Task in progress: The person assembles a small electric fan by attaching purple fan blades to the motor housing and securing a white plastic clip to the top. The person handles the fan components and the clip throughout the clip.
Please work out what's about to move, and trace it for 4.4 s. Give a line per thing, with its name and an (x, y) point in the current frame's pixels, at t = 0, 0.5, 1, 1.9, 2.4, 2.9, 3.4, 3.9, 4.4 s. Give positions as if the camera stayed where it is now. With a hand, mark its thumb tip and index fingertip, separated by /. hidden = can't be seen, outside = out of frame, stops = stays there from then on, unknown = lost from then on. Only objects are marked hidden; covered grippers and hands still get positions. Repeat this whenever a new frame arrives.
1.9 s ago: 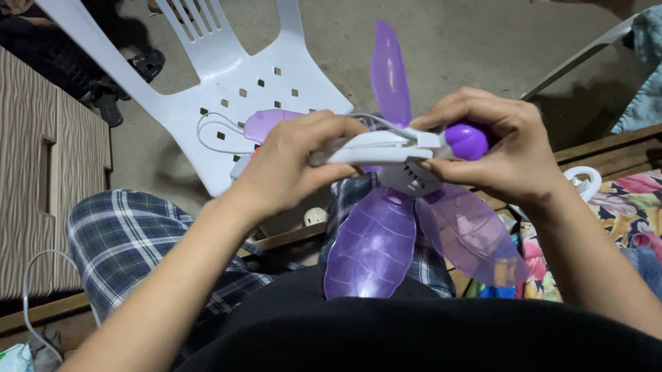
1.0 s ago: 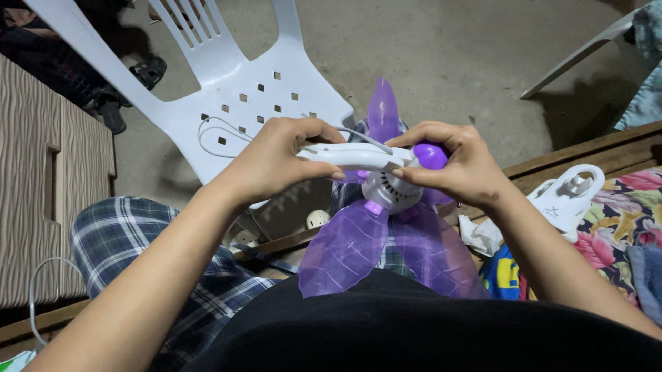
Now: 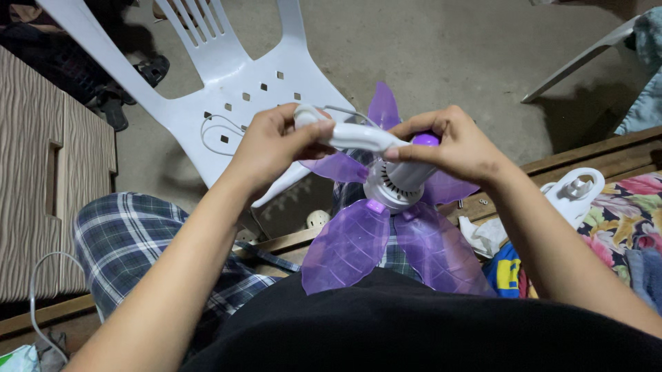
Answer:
white curved plastic arm cover: (350, 135) (347, 131) (341, 134) (347, 116) (317, 75) (270, 126) (310, 150) (324, 142) (324, 143)
left hand: (324, 125)/(328, 122) (318, 117)/(324, 137) (313, 126)/(321, 144) (344, 133)/(336, 122) (312, 83)/(327, 95) (275, 129)/(294, 138) (312, 142)/(326, 141) (333, 134)/(339, 139) (331, 135)/(334, 142)
right hand: (393, 159)/(388, 144) (387, 125)/(380, 139) (379, 126)/(378, 147) (391, 99)/(368, 131) (388, 123)/(374, 139) (388, 129)/(372, 136) (373, 145)/(356, 140) (377, 143)/(359, 138) (378, 142)/(362, 137)

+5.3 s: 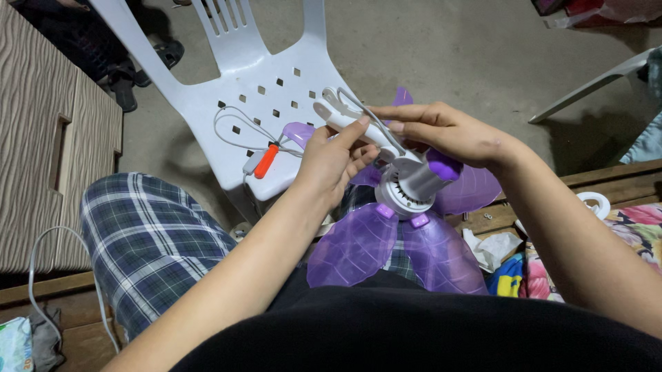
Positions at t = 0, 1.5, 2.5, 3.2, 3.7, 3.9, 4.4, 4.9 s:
white curved plastic arm cover: (357, 130) (365, 151) (373, 146) (378, 143) (370, 143) (367, 143) (372, 144) (377, 151)
left hand: (361, 119)/(359, 124) (375, 143)/(371, 141) (387, 136)/(376, 144) (389, 135)/(386, 143) (369, 134)/(375, 138) (367, 135)/(371, 139) (375, 138)/(374, 139) (349, 127)/(357, 138)
right hand: (395, 132)/(373, 115) (409, 133)/(385, 125) (410, 135)/(391, 121) (410, 133)/(395, 128) (412, 140)/(394, 138) (410, 158)/(393, 141) (409, 176)/(399, 140) (409, 177)/(403, 143)

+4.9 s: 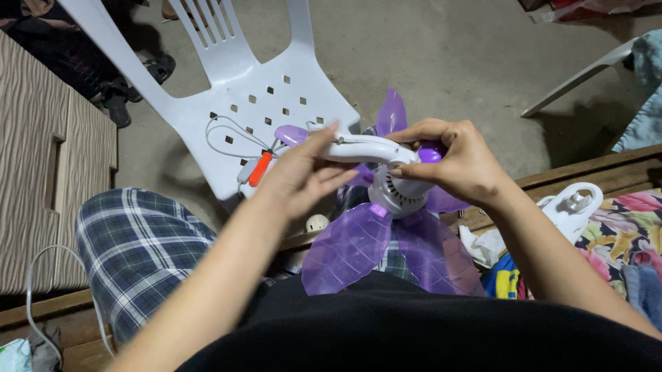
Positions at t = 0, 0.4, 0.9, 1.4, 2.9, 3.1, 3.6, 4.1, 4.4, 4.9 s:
white curved plastic arm cover: (364, 153) (363, 158) (363, 162) (366, 160) (365, 165) (365, 163) (364, 164) stops
left hand: (335, 130)/(345, 140) (336, 132)/(340, 146) (329, 145)/(335, 152) (338, 142)/(333, 160) (301, 160)/(302, 145) (303, 154)/(306, 142) (334, 153)/(328, 145) (335, 170)/(338, 151) (329, 178)/(336, 158) (339, 159)/(332, 154)
right hand: (396, 176)/(389, 143) (398, 181)/(392, 145) (399, 182)/(398, 150) (402, 180)/(401, 152) (404, 186)/(399, 155) (402, 186)/(396, 153) (401, 188)/(393, 156) stops

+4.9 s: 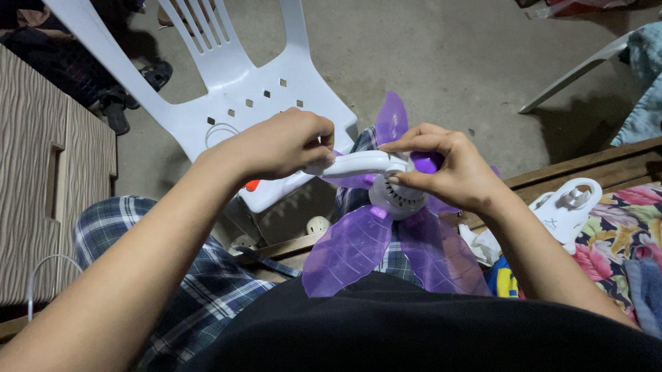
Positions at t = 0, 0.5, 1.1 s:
left hand: (331, 158)/(324, 153) (326, 171)/(318, 154) (326, 175)/(316, 157)

